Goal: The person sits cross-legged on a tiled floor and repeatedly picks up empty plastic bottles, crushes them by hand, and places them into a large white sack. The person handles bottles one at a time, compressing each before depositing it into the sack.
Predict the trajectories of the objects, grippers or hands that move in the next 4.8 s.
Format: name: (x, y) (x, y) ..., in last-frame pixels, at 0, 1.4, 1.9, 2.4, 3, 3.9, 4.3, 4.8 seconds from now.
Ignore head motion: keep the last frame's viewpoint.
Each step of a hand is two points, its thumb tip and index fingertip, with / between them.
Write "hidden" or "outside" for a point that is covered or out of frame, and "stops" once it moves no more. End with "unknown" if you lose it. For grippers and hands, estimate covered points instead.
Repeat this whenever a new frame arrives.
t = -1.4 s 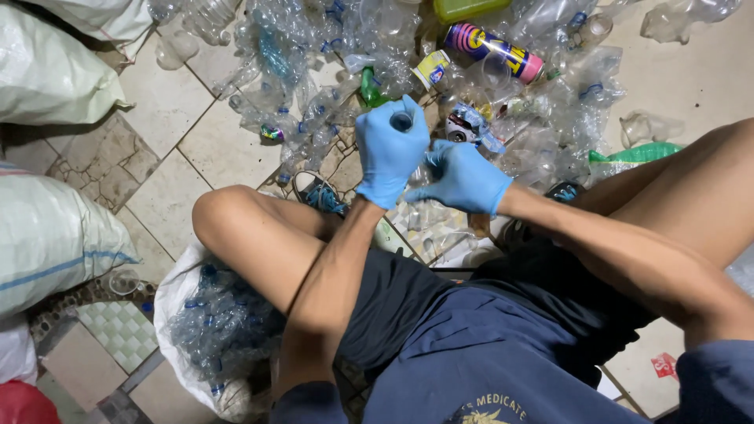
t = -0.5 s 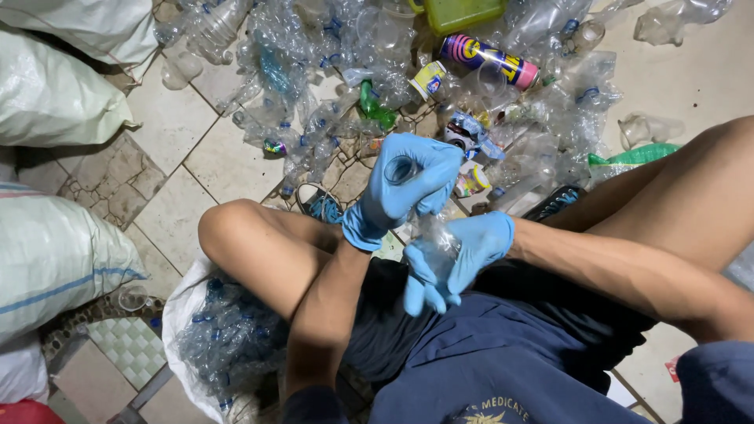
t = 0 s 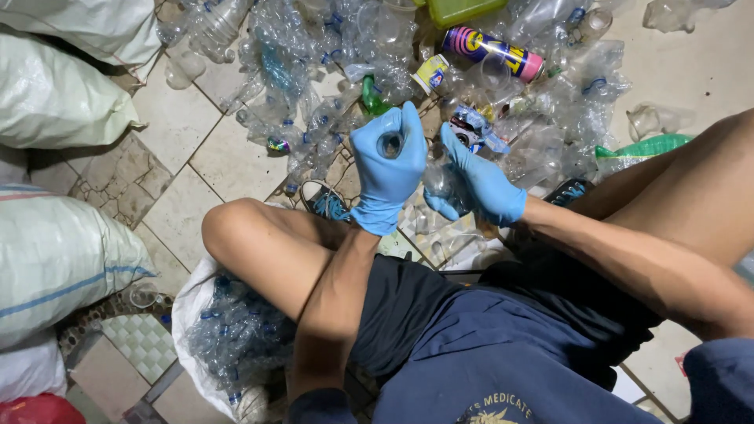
clear plastic bottle: (429, 172) (428, 156) (437, 157) (458, 216) (449, 216) (444, 177) (440, 168) (429, 160)
left hand: (410, 106)/(405, 153) (423, 138)/(425, 151) (430, 88)/(421, 130) (506, 191)/(463, 214) (478, 192)/(434, 205) (464, 107)/(455, 153) (428, 109)/(431, 139) (421, 97)/(411, 137)
right hand: (438, 135)/(438, 176) (435, 150)/(450, 172) (451, 95)/(436, 102) (430, 180)/(406, 167) (430, 198)/(432, 212) (442, 162)/(436, 182) (437, 146)/(447, 164) (433, 144)/(431, 173)

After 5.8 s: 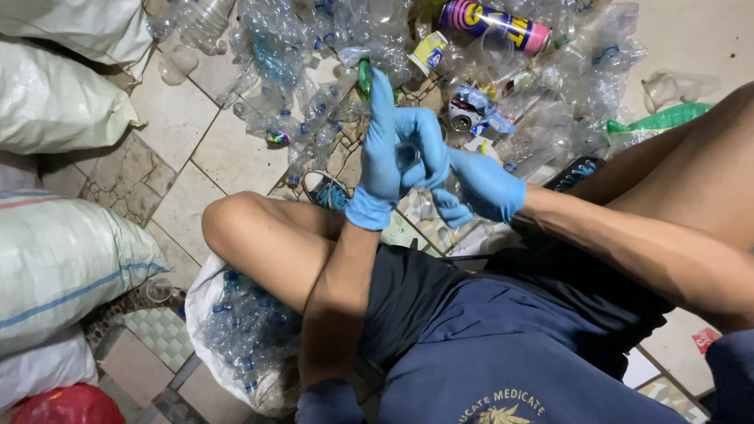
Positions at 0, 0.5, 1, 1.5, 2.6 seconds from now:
clear plastic bottle: (436, 179) (432, 163) (426, 143) (423, 136) (204, 272)
left hand: (377, 81)/(428, 167) (362, 90)/(414, 148) (372, 90)/(401, 106) (395, 78)/(420, 92) (217, 289)/(217, 276)
right hand: (424, 156)/(447, 189) (449, 138)/(452, 174) (435, 135)/(450, 143) (442, 119)/(451, 139) (501, 72)/(520, 76)

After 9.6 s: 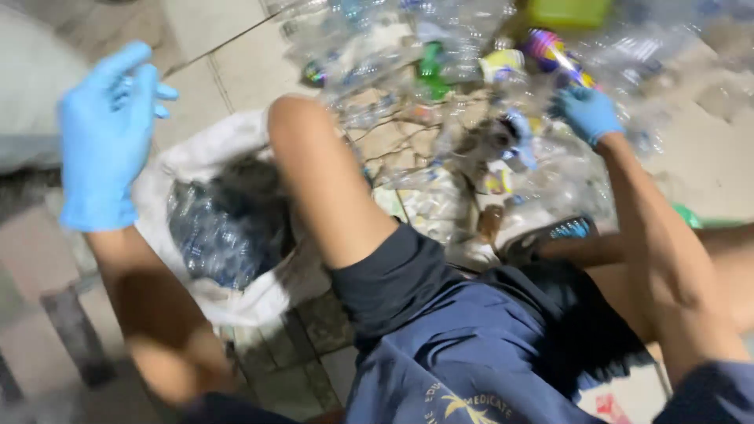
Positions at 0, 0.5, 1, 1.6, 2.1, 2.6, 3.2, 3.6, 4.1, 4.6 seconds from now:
clear plastic bottle with blue neck ring: hidden hidden (449, 39) (463, 54) (515, 89) (495, 151) (502, 128) (482, 124) (520, 118) (493, 154)
left hand: (150, 71)/(148, 49) (420, 61)/(400, 57) (422, 36)/(405, 32) (457, 66)/(438, 17) (483, 66)/(561, 70) (519, 96)/(518, 102) (527, 68)/(518, 97) (485, 87)/(483, 100) (484, 33)/(544, 38) (546, 85)/(499, 130)
right hand: (559, 95)/(555, 100) (487, 94)/(492, 94) (465, 51)/(465, 52) (474, 67)/(481, 56) (588, 87)/(533, 91) (516, 192)/(468, 184) (524, 112)/(491, 147) (474, 134)/(486, 124) (525, 113)/(516, 160) (487, 148)/(469, 153)

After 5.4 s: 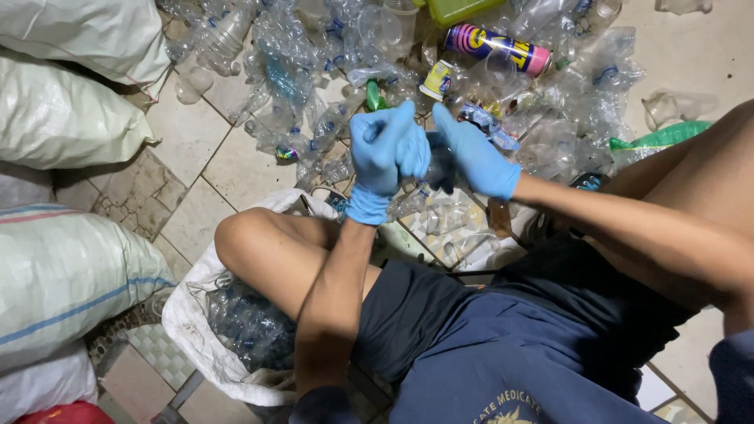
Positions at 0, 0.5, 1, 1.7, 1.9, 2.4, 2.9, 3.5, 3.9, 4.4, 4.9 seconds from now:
clear plastic bottle with blue neck ring: (426, 163) (460, 212) (431, 184) (415, 153) (417, 155) (435, 169) (422, 161) (426, 157) (481, 243) (435, 203) (430, 175)
left hand: (415, 103)/(401, 162) (489, 201)/(452, 220) (419, 124)/(418, 168) (390, 103)/(388, 134) (399, 102)/(391, 133) (349, 92)/(377, 152) (372, 88)/(383, 137) (377, 85)/(385, 136) (539, 231)/(472, 255) (402, 122)/(404, 175) (379, 95)/(397, 149)
right hand: (427, 112)/(429, 140) (431, 154)/(422, 164) (438, 155)/(436, 164) (410, 146)/(430, 179) (402, 159)/(435, 193) (440, 133)/(442, 189) (426, 142)/(432, 185) (434, 111)/(410, 167) (419, 186)/(403, 179) (433, 193)/(440, 212) (453, 178)/(451, 170)

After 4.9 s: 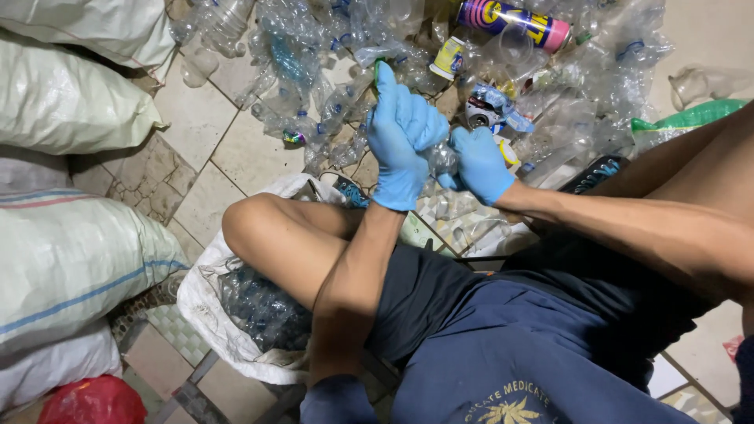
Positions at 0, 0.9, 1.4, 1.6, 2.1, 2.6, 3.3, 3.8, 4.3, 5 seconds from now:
clear plastic bottle with blue neck ring: (436, 157) (435, 124) (452, 111) (435, 116) (196, 165) (268, 305) hidden hidden hidden hidden
left hand: (380, 70)/(400, 129) (377, 60)/(391, 105) (472, 131)/(451, 96) (459, 113)/(444, 87) (223, 176)/(185, 139) (283, 307)/(284, 309) (262, 305)/(260, 317) (261, 307)/(263, 316) (178, 276)/(173, 265) (335, 72)/(319, 77)
right hand: (461, 159)/(459, 151) (451, 129)/(455, 124) (463, 82)/(482, 111) (473, 18)/(463, 66) (485, 62)/(507, 81) (519, 55)/(540, 80) (531, 82)/(555, 100) (538, 86)/(560, 102) (510, 91)/(530, 94) (417, 52)/(420, 56)

